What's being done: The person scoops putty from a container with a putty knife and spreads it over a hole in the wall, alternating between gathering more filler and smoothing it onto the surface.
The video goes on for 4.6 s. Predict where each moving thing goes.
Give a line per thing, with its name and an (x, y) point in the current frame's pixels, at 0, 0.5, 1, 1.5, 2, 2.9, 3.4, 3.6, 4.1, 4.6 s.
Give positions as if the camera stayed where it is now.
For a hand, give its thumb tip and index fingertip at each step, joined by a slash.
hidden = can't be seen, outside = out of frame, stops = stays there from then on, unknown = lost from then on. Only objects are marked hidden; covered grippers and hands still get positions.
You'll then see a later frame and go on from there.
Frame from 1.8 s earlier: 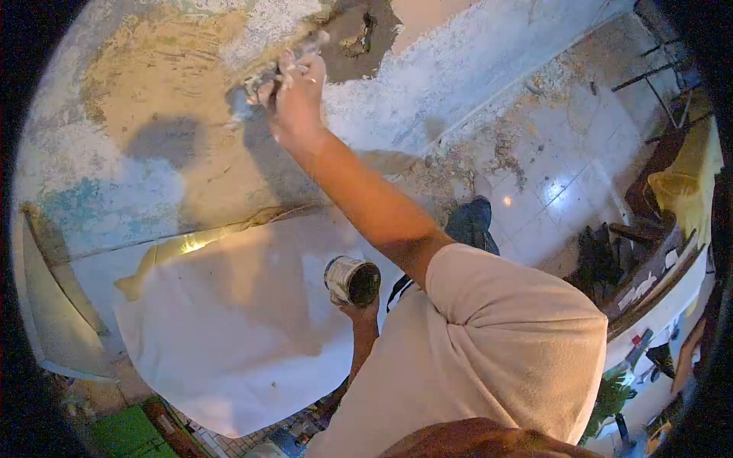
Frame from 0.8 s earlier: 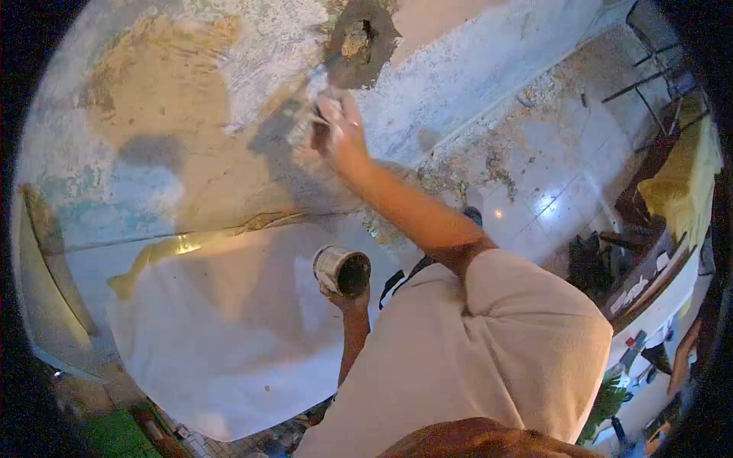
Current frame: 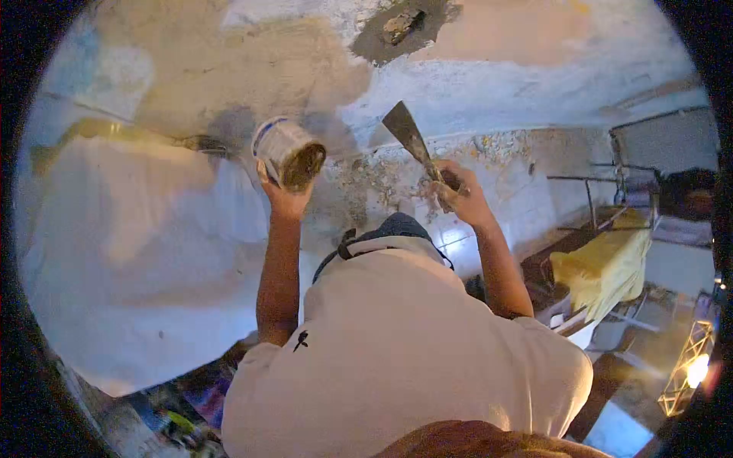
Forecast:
white putty container with blue label: (289, 155) (355, 91) (375, 74) (328, 142) (299, 174) (284, 176) (275, 181) (275, 184) (278, 177) (297, 145)
metal putty knife: (418, 150) (435, 115) (445, 89) (451, 67) (423, 60) (407, 73) (388, 103) (384, 111) (399, 126) (404, 125)
left hand: (257, 159)/(283, 140) (317, 94)/(347, 75) (340, 77)/(360, 60) (301, 147)/(318, 125) (272, 178)/(289, 159) (254, 182)/(272, 158) (253, 182)/(269, 162) (247, 185)/(270, 165) (254, 179)/(275, 163) (265, 147)/(296, 128)
right hand: (437, 182)/(432, 167) (474, 134)/(459, 116) (483, 109)/(466, 92) (461, 95)/(463, 84) (435, 83)/(439, 71) (406, 93)/(400, 95) (388, 121)/(375, 125) (390, 126)/(381, 132) (412, 147)/(399, 158) (433, 146)/(410, 157)

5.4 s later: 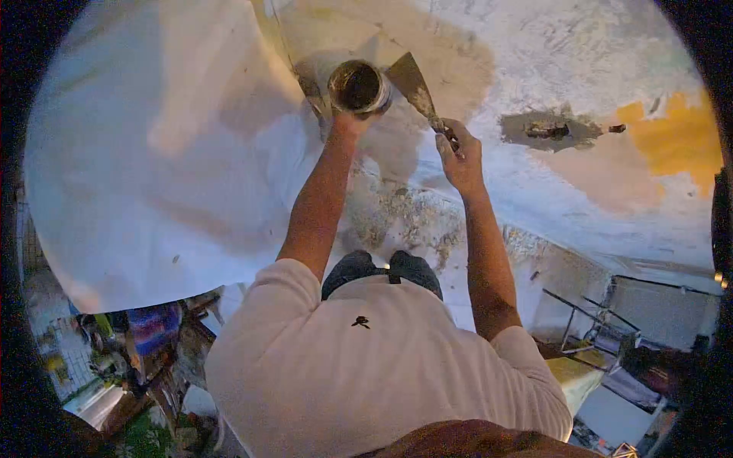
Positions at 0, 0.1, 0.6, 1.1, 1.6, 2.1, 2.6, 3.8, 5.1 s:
white putty container with blue label: (359, 88) (347, 83) (351, 114) (350, 92) (343, 74) (328, 65) (321, 67) (383, 172) (409, 195)
metal putty knife: (424, 103) (392, 95) (370, 140) (388, 117) (369, 111) (358, 119) (372, 129) (524, 163) (551, 121)
left hand: (357, 89)/(370, 72) (328, 77)/(349, 69) (314, 107)/(347, 97) (309, 76)/(346, 63) (308, 65)/(359, 49) (314, 67)/(355, 54) (308, 63)/(333, 49) (351, 160)/(382, 153) (378, 188)/(401, 176)
right hand: (439, 131)/(439, 123) (409, 125)/(410, 117) (398, 175)/(387, 146) (401, 155)/(391, 119) (384, 152)/(379, 119) (367, 150)/(372, 123) (392, 160)/(381, 141) (533, 199)/(533, 196) (573, 125)/(571, 113)

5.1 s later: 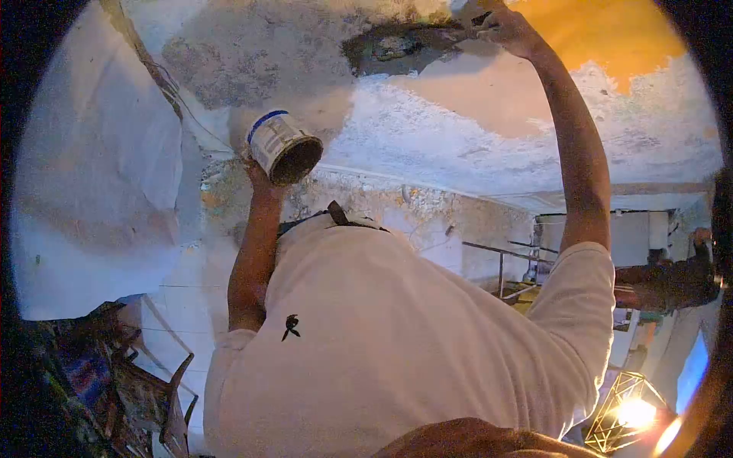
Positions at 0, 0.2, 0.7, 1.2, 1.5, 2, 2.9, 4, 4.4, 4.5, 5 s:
white putty container with blue label: (284, 148) (285, 147) (285, 145) (288, 144) (289, 142) (294, 142) (338, 69) (349, 50) (350, 45) (360, 41) (354, 38)
metal putty knife: (456, 34) (461, 29) (476, 28) (467, 38) (480, 43) (465, 39) (408, 98) (389, 85) (388, 85) (400, 77) (408, 76)
left hand: (244, 145)/(271, 127) (245, 143)/(273, 125) (243, 143)/(269, 125) (247, 139)/(274, 121) (246, 136)/(275, 118) (254, 136)/(283, 119) (299, 50)/(343, 48) (324, 31)/(355, 30) (343, 33)/(357, 30) (355, 23)/(372, 26) (331, 18)/(367, 16)
right hand: (484, 36)/(481, 25) (486, 29)/(494, 24) (510, 26)/(513, 20) (491, 31)/(493, 27) (514, 43)/(517, 36) (491, 40)/(496, 32) (449, 129)/(447, 113) (397, 130)/(401, 89) (394, 133)/(402, 87) (400, 132)/(409, 88) (411, 125)/(419, 89)

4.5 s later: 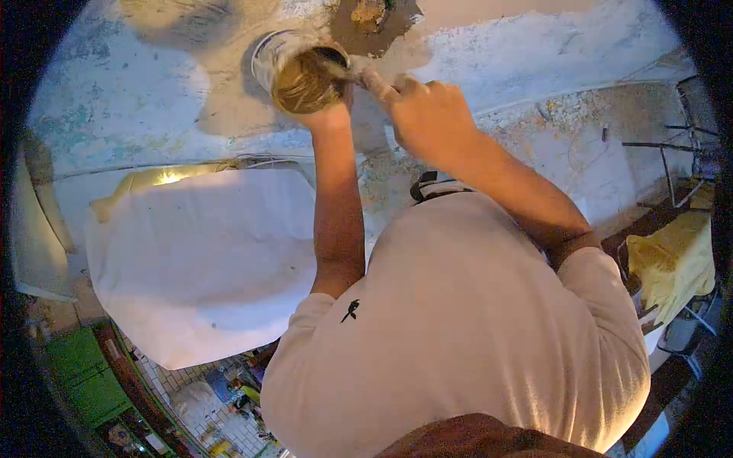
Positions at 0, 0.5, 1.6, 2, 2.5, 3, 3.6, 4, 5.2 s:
white putty container with blue label: (300, 72) (299, 69) (299, 72) (294, 74) (296, 76) (272, 127) (337, 143) (358, 138) (355, 139)
metal putty knife: (349, 73) (347, 70) (355, 76) (350, 100) (358, 108) (390, 76) (411, 8) outside outside
left hand: (270, 79)/(301, 44) (264, 83)/(288, 45) (275, 81)/(292, 48) (262, 102)/(282, 54) (258, 111)/(277, 65) (249, 156)/(255, 111) (309, 162)/(322, 135) (328, 153)/(345, 127) (328, 155)/(341, 129)
right hand: (403, 115)/(367, 73) (400, 106)/(372, 68) (407, 119)/(378, 73) (380, 131)/(364, 101) (385, 127)/(370, 114) (437, 112)/(427, 97) (460, 12)/(459, 6) outside outside

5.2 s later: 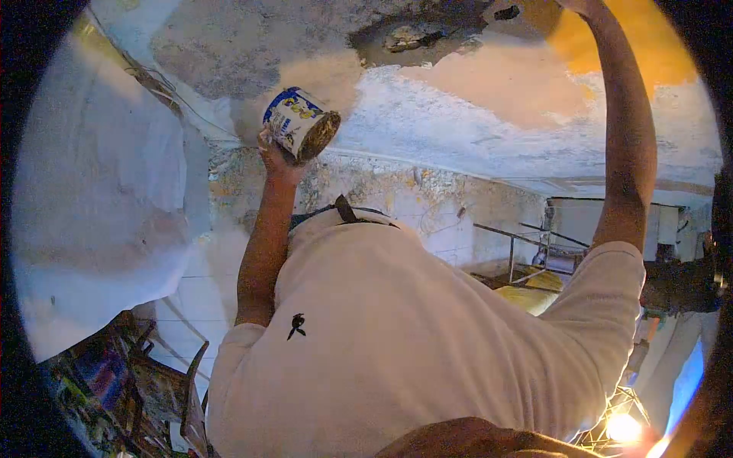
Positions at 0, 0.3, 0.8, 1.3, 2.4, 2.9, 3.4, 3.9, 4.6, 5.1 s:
white putty container with blue label: (300, 125) (301, 123) (305, 123) (303, 123) (306, 123) (303, 124) (302, 124) (305, 123) (306, 122) (303, 79)
metal putty knife: (517, 13) (530, 7) (470, 8) hidden (500, 40) (451, 73) (473, 50) (464, 44) (493, 37) (428, 99)
left hand: (265, 124)/(291, 106) (263, 121)/(289, 102) (268, 119)/(294, 103) (268, 119)/(293, 104) (271, 118)/(296, 104) (273, 118)/(295, 106) (270, 119)/(292, 109) (271, 115)/(297, 105) (266, 113)/(300, 100) (261, 71)/(301, 55)
right hand: outside outside (482, 12)/outside outside (542, 57)/(536, 49) (478, 87)/(473, 85) (502, 64)/(499, 61) (493, 61)/(489, 55) (527, 45)/(523, 41) (495, 127)/(478, 115)

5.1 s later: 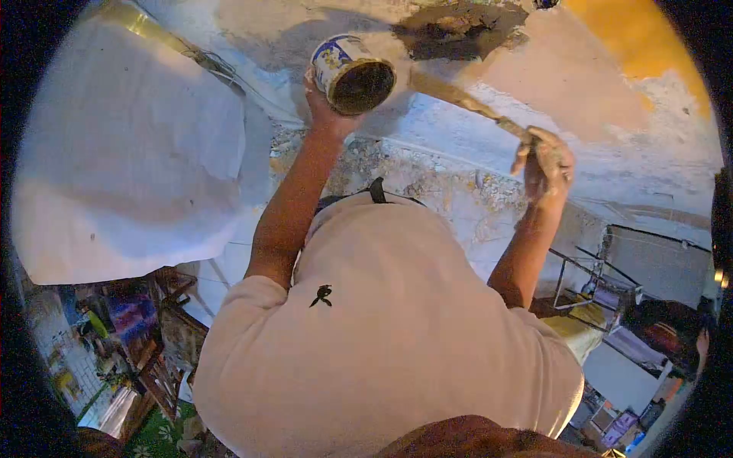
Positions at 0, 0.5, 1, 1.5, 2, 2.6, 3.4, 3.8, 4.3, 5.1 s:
white putty container with blue label: (353, 76) (369, 43) (385, 26) (377, 21) (381, 24) (361, 62) (360, 84) stops
metal putty knife: (475, 106) (432, 79) (422, 67) (415, 69) (423, 70) (470, 106) (538, 58) (558, 57) (551, 54) (551, 54)
left hand: (310, 66)/(350, 50) (331, 32)/(372, 23) (332, 12)/outside (323, 22)/outside (334, 17)/outside (320, 59)/(355, 37) (319, 80)/(355, 60) (319, 79)/(354, 59) (326, 85)/(361, 67) (319, 80)/(358, 64)
right hand: (545, 146)/(529, 130) (456, 120)/(454, 99) (425, 112)/(438, 73) (422, 111)/(433, 70) (439, 118)/(440, 87) (488, 149)/(480, 124) (572, 86)/(550, 62) (597, 90)/(574, 69) (590, 90)/(567, 64) (591, 91)/(567, 65)

